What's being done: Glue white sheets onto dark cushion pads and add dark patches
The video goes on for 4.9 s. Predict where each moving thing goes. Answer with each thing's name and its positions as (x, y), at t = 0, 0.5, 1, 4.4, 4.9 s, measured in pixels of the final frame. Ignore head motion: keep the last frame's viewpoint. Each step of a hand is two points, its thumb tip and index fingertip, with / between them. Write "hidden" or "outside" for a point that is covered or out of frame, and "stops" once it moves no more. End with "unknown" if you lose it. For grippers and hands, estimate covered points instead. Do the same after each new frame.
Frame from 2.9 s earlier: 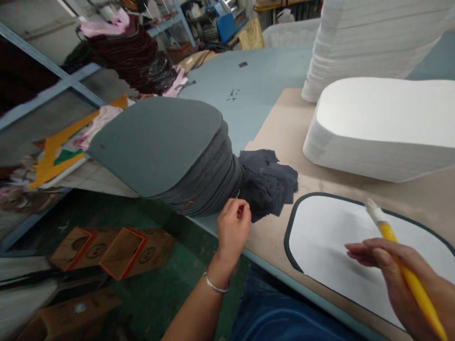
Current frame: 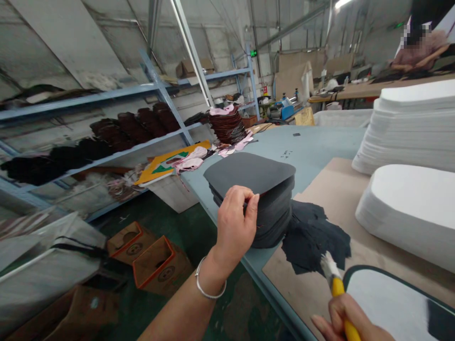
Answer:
yellow-handled glue brush: hidden (375, 207) outside hidden (413, 157)
dark oval cushion pad: (250, 174) (290, 212) outside outside outside
left hand: (255, 196)/(254, 205) (353, 338)/outside (344, 301)/(350, 301) outside outside

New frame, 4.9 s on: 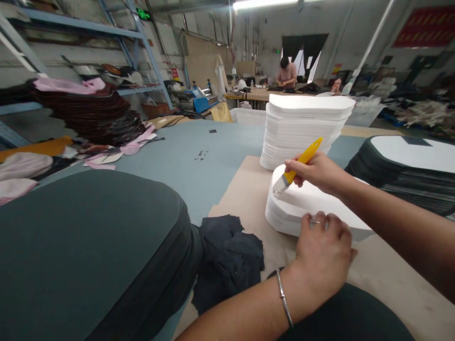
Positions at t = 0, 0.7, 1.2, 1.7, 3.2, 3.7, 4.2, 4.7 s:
yellow-handled glue brush: (297, 167) (313, 146) (390, 164) (360, 199) (414, 193) (373, 194) hidden hidden
white oval sheet: (320, 201) (320, 201) (320, 201) (320, 201) (337, 194) (392, 201) outside (401, 340)
left hand: (356, 248)/(343, 227) (356, 248)/(344, 226) (352, 247)/(345, 226) (334, 168)/(323, 191) (344, 159)/(340, 162) unknown
right hand: (282, 163)/(288, 171) (306, 153)/(305, 150) (376, 164)/(379, 171) (343, 206)/(342, 208) (390, 202)/(386, 197) (355, 213)/(353, 205) outside/(453, 242) unknown

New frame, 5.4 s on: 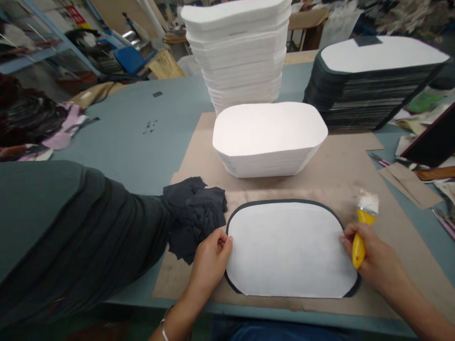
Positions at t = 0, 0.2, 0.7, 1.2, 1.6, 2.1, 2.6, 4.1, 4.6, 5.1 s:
yellow-handled glue brush: (363, 229) (365, 231) (362, 230) (366, 222) (370, 223) (363, 224) (360, 225) hidden hidden hidden
left hand: (231, 238)/(227, 248) (231, 237)/(228, 248) (232, 236)/(229, 247) (233, 238)/(230, 245) (234, 237)/(231, 244) (234, 236)/(230, 242) (254, 234)/(245, 218) (271, 249)/(268, 232) (180, 252)/(184, 251) (171, 267)/(176, 269)
right hand: (342, 240)/(347, 238) (342, 241)/(348, 238) (341, 238)/(346, 238) (346, 242)/(355, 235) (348, 241)/(355, 233) (349, 237)/(347, 230) (344, 237)/(342, 233) unknown

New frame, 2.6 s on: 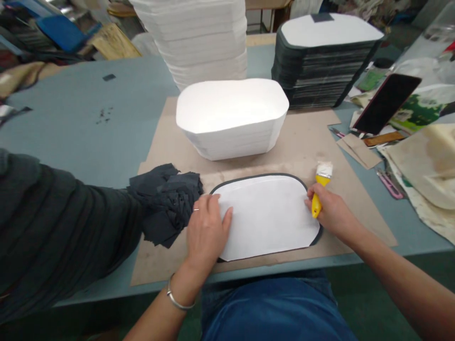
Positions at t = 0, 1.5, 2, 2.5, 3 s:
yellow-handled glue brush: (321, 189) hidden hidden hidden (262, 217)
left hand: (229, 210)/(220, 198) (245, 220)/(243, 206) (154, 240)/(158, 238) (144, 253)/(150, 254) (224, 229)/(222, 223)

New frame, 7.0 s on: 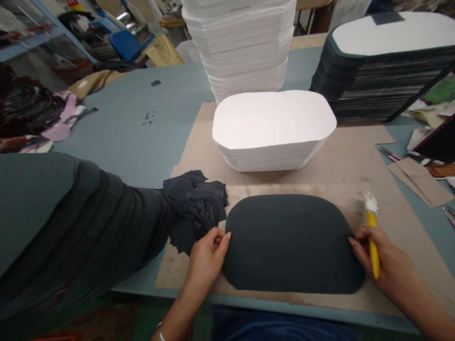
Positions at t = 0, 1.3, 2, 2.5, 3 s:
yellow-handled glue brush: (373, 234) hidden (228, 67) (266, 57) (348, 78)
dark oval cushion pad: (293, 244) (290, 213) stops
left hand: (230, 234)/(225, 247) (276, 179)/(279, 161) (291, 163)/(283, 148) (293, 164)/(285, 146) (292, 166)/(288, 148)

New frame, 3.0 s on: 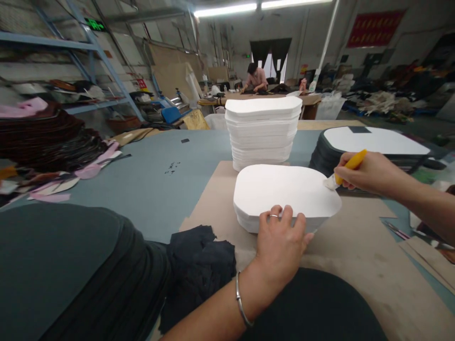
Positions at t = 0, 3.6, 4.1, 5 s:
yellow-handled glue brush: (346, 170) hidden (415, 330) (408, 329)
white oval sheet: (287, 191) (347, 280) outside outside
left hand: (310, 238)/(304, 220) (248, 268)/(235, 276) (242, 325)/outside (241, 323)/outside

